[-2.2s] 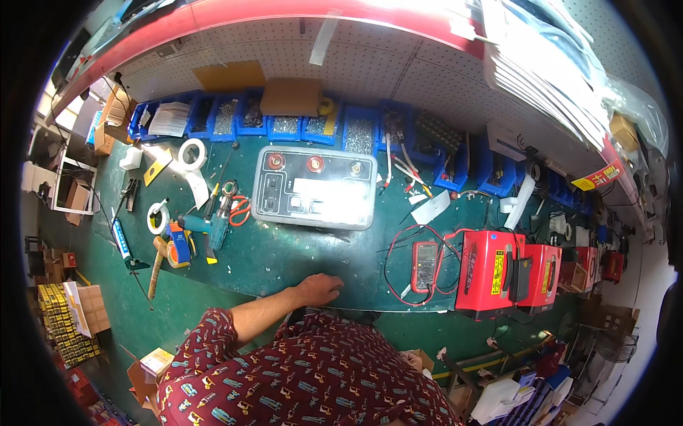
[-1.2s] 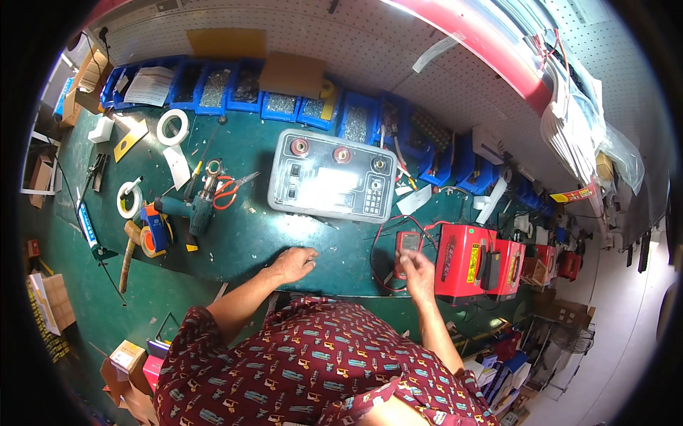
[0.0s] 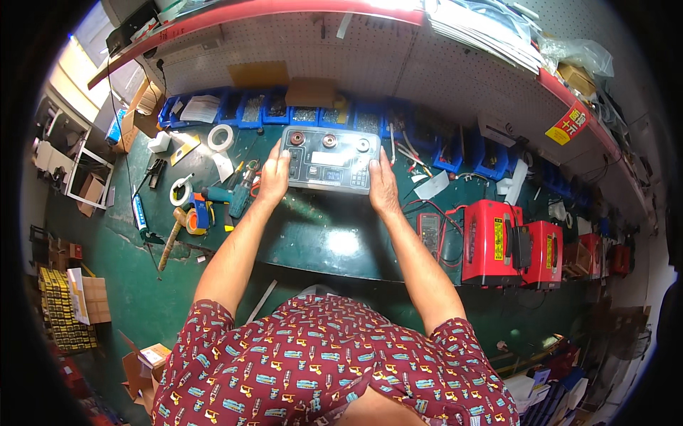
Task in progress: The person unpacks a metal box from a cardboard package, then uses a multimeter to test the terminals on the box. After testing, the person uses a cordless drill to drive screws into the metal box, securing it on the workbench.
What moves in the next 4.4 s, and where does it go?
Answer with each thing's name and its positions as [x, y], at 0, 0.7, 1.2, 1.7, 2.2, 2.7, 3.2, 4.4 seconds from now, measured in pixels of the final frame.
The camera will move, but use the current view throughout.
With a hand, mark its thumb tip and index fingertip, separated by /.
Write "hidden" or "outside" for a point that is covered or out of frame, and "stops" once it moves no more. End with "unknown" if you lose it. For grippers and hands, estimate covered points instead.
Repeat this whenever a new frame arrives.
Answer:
lavender metal box with control panel: [330, 161] [325, 197] [324, 221] [328, 227] [317, 216] [350, 224] [374, 238] [348, 228]
teal cordless drill: [233, 195] [233, 195] [233, 195] [233, 195] [233, 195] [233, 195] [240, 199] [256, 176]
left hand: [285, 153]/[284, 138] [277, 185]/[278, 175] [275, 226]/[300, 232] [292, 238]/[317, 250] [288, 227]/[301, 242] [307, 250]/[315, 244] [233, 205]/[245, 186] [261, 195]/[265, 175]
right hand: [374, 162]/[381, 148] [370, 199]/[381, 177] [375, 246]/[367, 232] [354, 241]/[372, 220] [335, 202]/[342, 202] [395, 224]/[392, 224] [406, 223]/[398, 227] [376, 176]/[387, 167]

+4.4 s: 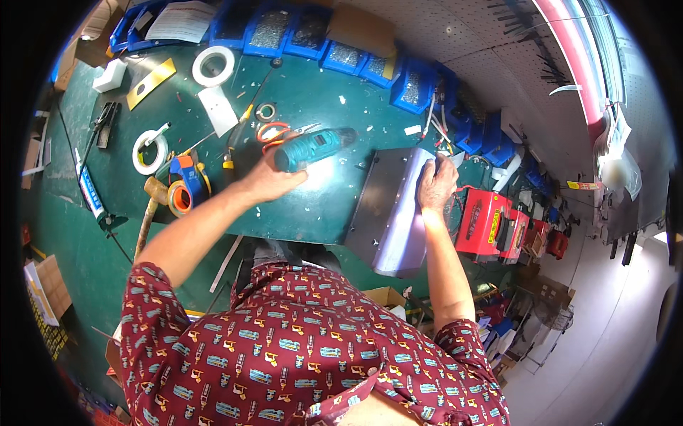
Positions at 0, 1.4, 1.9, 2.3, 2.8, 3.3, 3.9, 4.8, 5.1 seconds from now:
teal cordless drill: [306, 151] [341, 163] [339, 150] [339, 143] [340, 149] [328, 171] [331, 175] [326, 172] [331, 186]
left hand: [305, 174]/[310, 145] [356, 174]/[353, 183] [356, 162]/[354, 165] [350, 160]/[349, 161] [354, 161]/[354, 164] [342, 183]/[341, 185] [345, 191]/[346, 190] [338, 185]/[338, 184] [341, 198]/[343, 197]
right hand: [429, 163]/[439, 155] [427, 166]/[437, 158] [428, 166]/[437, 158] [428, 166]/[435, 157] [413, 170]/[427, 152] [421, 165]/[423, 160] [420, 165]/[424, 160] [434, 161]/[433, 159] [413, 180]/[410, 182]

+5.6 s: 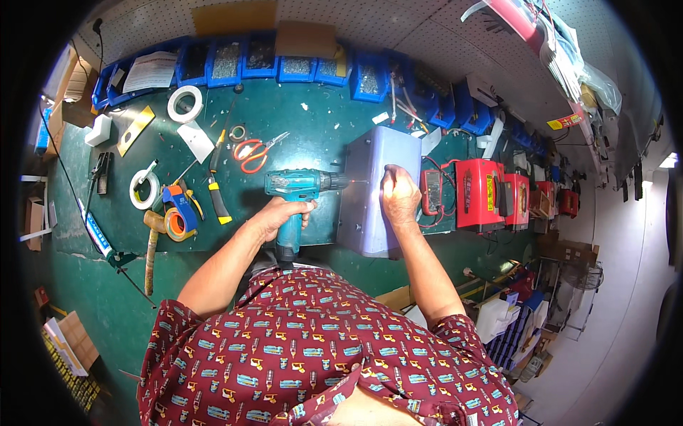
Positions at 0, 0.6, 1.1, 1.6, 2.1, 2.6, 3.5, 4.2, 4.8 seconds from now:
teal cordless drill: [296, 196] [293, 190] [293, 193] [290, 209] [294, 219] [293, 219] [286, 215] [291, 240] [294, 240]
left hand: [312, 205]/[313, 207] [309, 201]/[310, 202] [307, 202]/[310, 203] [301, 225]/[307, 225] [309, 232]/[312, 229] [308, 232]/[311, 228] [301, 227]/[304, 226] [305, 253]/[308, 250] [308, 253]/[309, 250]
right hand: [390, 173]/[390, 168] [387, 174]/[388, 169] [389, 171]/[390, 167] [387, 188]/[381, 182] [386, 200]/[386, 194] [385, 203]/[384, 194] [390, 196]/[385, 191] [397, 204]/[394, 201] [389, 204]/[391, 199]

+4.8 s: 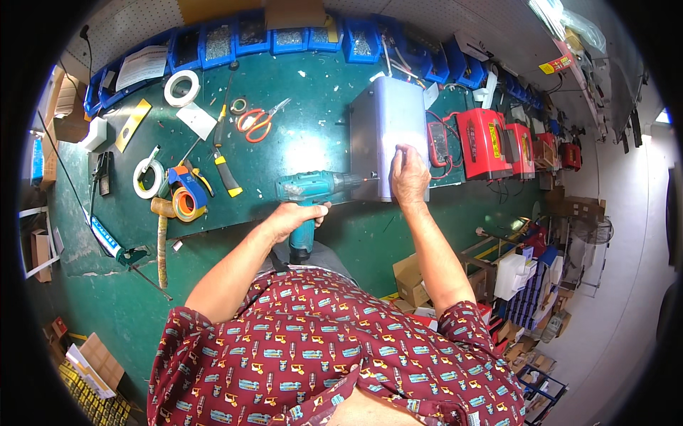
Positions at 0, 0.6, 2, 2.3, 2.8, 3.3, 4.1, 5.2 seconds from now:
lavender metal box with control panel: [388, 140] [389, 138] [389, 140] [388, 139] [389, 140] [387, 139] [390, 145] [400, 153]
teal cordless drill: [309, 198] [307, 195] [311, 200] [313, 198] [310, 196] [290, 197] [216, 251] [300, 145]
left hand: [325, 209]/[326, 207] [323, 204]/[322, 208] [327, 213]/[328, 209] [326, 213]/[326, 198] [325, 212]/[324, 205] [307, 211]/[309, 204] [231, 255]/[231, 249] [316, 153]/[316, 153]
right hand: [400, 153]/[401, 147] [401, 151]/[402, 146] [395, 158]/[396, 153] [395, 157]/[396, 153] [395, 158]/[396, 152] [392, 160]/[393, 154] [269, 156]/[267, 154] [403, 142]/[434, 109]

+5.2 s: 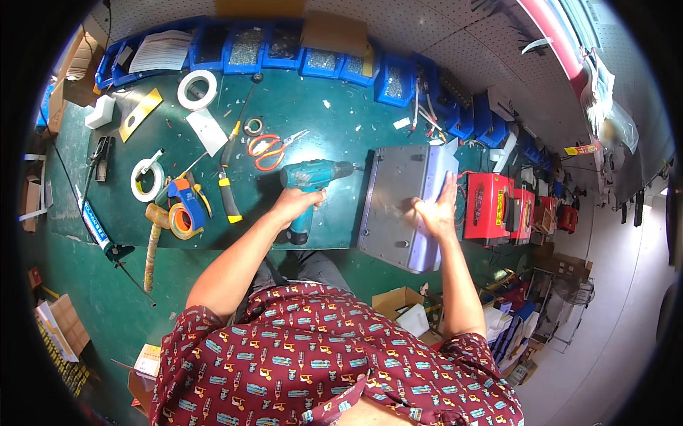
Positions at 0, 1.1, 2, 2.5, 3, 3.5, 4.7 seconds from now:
teal cordless drill: [309, 184] [335, 168] [343, 142] [319, 167] [331, 188] [332, 187] [335, 171]
left hand: [324, 197]/[323, 195] [348, 180]/[343, 186] [347, 161]/[343, 154] [338, 178]/[337, 176] [343, 203]/[344, 197] [345, 200]/[343, 196] [336, 186]/[338, 172]
right hand: [413, 202]/[451, 173] [429, 208]/[460, 181] stops

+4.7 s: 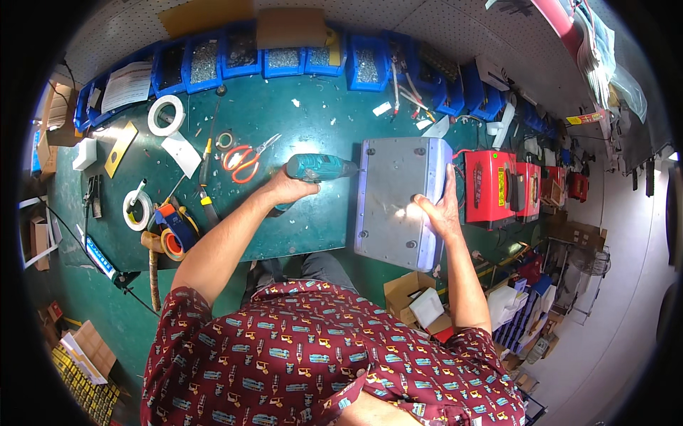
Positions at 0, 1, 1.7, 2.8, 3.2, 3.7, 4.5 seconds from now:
teal cordless drill: [314, 173] [329, 208] [308, 213] [306, 196] [305, 203] [328, 206] [305, 246]
left hand: [316, 188]/[317, 173] [344, 224]/[347, 210] [323, 225]/[322, 221] [318, 213]/[315, 214] [323, 216]/[324, 214] [344, 218]/[348, 217] [314, 261]/[315, 252]
right hand: [417, 199]/[449, 167] [407, 200]/[412, 174] [418, 193]/[416, 184] [418, 195]/[418, 184] [411, 196]/[412, 187] [407, 197]/[406, 190] [418, 196]/[418, 188]

